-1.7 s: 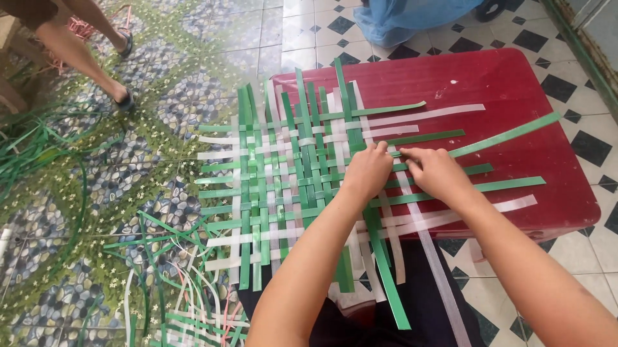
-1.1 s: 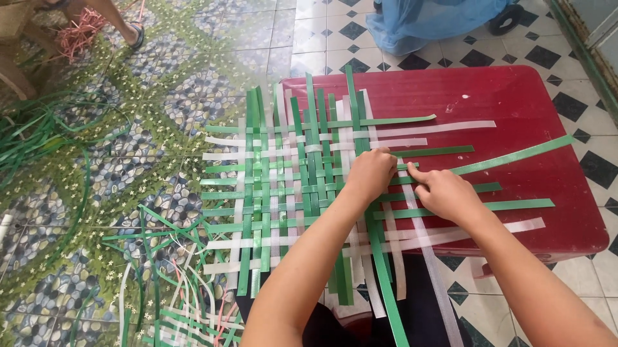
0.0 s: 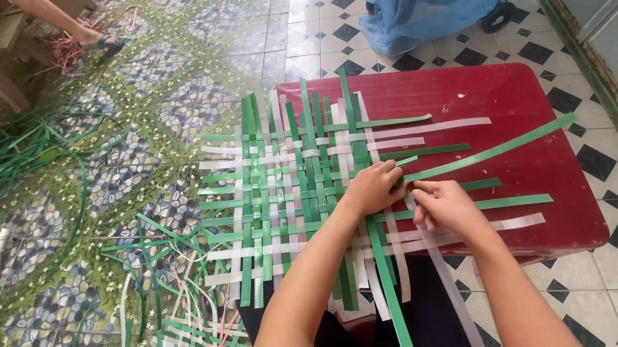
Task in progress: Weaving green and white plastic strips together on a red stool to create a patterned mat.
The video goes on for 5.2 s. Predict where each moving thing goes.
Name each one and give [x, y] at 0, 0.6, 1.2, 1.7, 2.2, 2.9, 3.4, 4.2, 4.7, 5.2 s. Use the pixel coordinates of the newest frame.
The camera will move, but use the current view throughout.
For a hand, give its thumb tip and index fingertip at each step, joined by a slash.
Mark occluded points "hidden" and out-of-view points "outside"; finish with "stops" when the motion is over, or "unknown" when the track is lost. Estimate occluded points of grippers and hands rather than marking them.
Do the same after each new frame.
translucent white plastic strip: [441, 267] [441, 262] [424, 248] [423, 246] [426, 247] [426, 237] [428, 235] [423, 229] [426, 227] [422, 221]
left hand: [404, 186]/[396, 180] [405, 181]/[394, 178] [405, 181]/[395, 177] [403, 179]/[395, 175] [398, 176]/[398, 161] [394, 174]/[397, 159] [391, 173]/[393, 173] [384, 146]/[381, 141] [379, 144]/[378, 141] [378, 124]/[384, 119]
right hand: [414, 191]/[411, 182] [408, 197]/[408, 191] [420, 183]/[426, 183] [428, 187]/[429, 187] [417, 181]/[418, 190] [409, 170]/[411, 178] [411, 170]/[408, 171] [417, 163]/[416, 169] [403, 154]/[404, 157] [403, 148]/[406, 160]

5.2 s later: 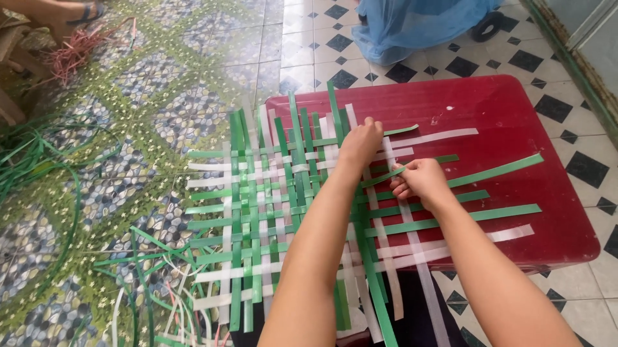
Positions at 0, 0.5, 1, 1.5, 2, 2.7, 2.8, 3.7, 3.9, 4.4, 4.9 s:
green and white woven mat: [297, 207] [297, 208] [298, 210] [298, 210] [297, 208] [299, 208] [299, 209] [319, 216] stops
translucent white plastic strip: [413, 237] [417, 236] [418, 238] [406, 239] [389, 211] [384, 211] [384, 210] [404, 214] [404, 212] stops
left hand: [369, 137]/[374, 132] [368, 141]/[371, 136] [368, 145]/[374, 139] [369, 147]/[375, 139] [368, 147]/[373, 143] [385, 161]/[374, 143] [373, 154]/[369, 138] [359, 226]/[341, 192] stops
right hand: [393, 164]/[397, 175] [395, 152]/[394, 160] [451, 319]/[451, 309] [427, 299]/[423, 273] [417, 290]/[416, 313] [405, 294]/[413, 315] [413, 297]/[423, 315] [411, 201]/[406, 205] [408, 197]/[406, 196] [402, 201]/[410, 210] [403, 201]/[410, 203]

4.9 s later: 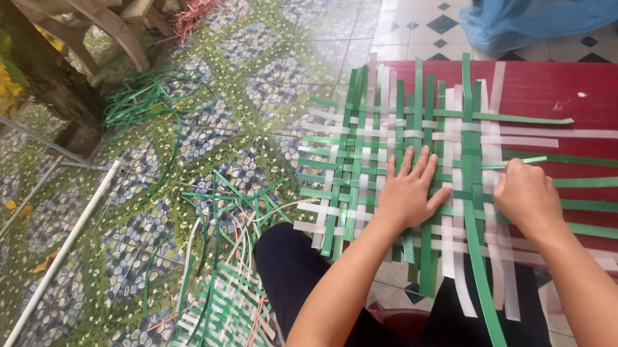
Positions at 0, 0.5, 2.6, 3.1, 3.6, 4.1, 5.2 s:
green and white woven mat: [410, 175] [410, 174] [410, 170] [411, 171] [411, 172] [412, 173] [425, 172]
translucent white plastic strip: [495, 189] [499, 189] [500, 190] [501, 192] [501, 192] [503, 192] [520, 193]
left hand: [451, 189]/[435, 154] [449, 190]/[434, 156] outside outside/[519, 331] [470, 339]/[469, 296] unknown
right hand: [505, 176]/[510, 182] [503, 174]/[508, 182] [505, 173]/[507, 180] [503, 173]/[506, 179] [503, 172]/[506, 179] [505, 173]/[507, 179] [527, 176]/[529, 179]

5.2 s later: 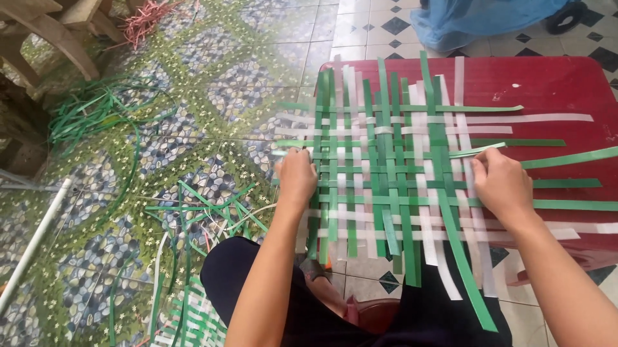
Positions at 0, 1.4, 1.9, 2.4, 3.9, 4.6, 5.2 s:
green and white woven mat: [385, 166] [403, 170] [404, 168] stops
translucent white plastic strip: [470, 177] [489, 180] stops
left hand: [309, 164]/[311, 169] [329, 174]/[317, 164] [330, 177]/[315, 164] [329, 175]/[315, 164] [347, 172]/[327, 148] [364, 171]/[343, 146] [374, 178]/[350, 148]
right hand: [475, 161]/[477, 164] [468, 170]/[495, 171] [467, 171]/[495, 173] [467, 171]/[495, 173] [493, 169]/[496, 173] [454, 182]/[467, 152] [458, 181]/[469, 156]

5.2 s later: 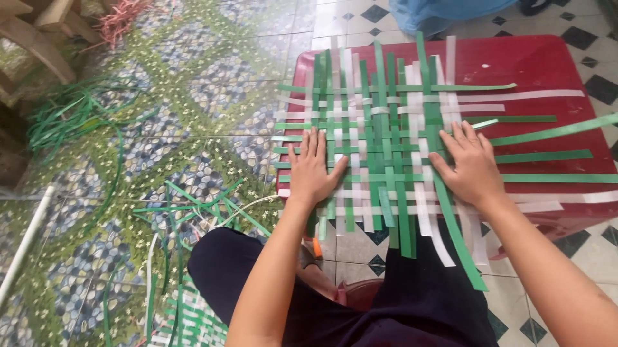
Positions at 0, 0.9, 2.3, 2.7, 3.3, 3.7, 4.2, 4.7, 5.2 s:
left hand: [348, 158]/[324, 131] [415, 160]/[393, 130] [410, 140]/[394, 125] [408, 129]/[374, 110] [407, 126]/[379, 107] [407, 127]/[383, 106] [408, 127]/[384, 108] [410, 150]/[381, 126] [409, 151]/[380, 126]
right hand: [428, 155]/[439, 131] [428, 153]/[447, 131] [417, 144]/[418, 125] [440, 147]/[430, 130] [439, 137]/[463, 126] [439, 144]/[466, 127] [434, 146]/[465, 128] [443, 148]/[471, 121] [474, 141]/[486, 123]

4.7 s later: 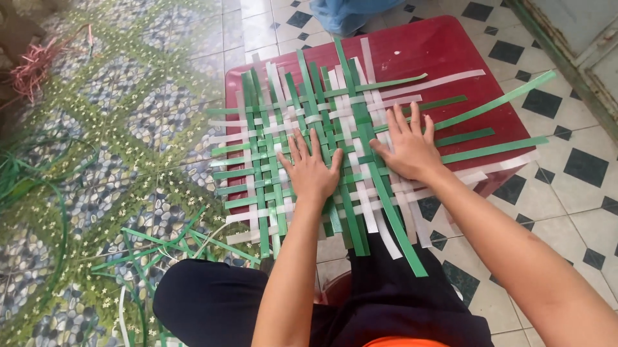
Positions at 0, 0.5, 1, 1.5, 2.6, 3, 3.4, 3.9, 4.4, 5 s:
left hand: [342, 149]/[313, 131] [341, 150]/[312, 132] [341, 150]/[312, 132] [341, 151]/[313, 133] [337, 150]/[310, 133] [339, 150]/[311, 133] [340, 151]/[319, 129] [391, 143]/[393, 127] stops
right hand: [369, 141]/[390, 112] [394, 129]/[401, 111] [387, 138]/[392, 119] [403, 132]/[399, 119] [395, 129]/[398, 125] [392, 131]/[393, 125] [392, 133]/[393, 126] [391, 132]/[393, 128] [396, 129]/[396, 126] [400, 129]/[400, 125]

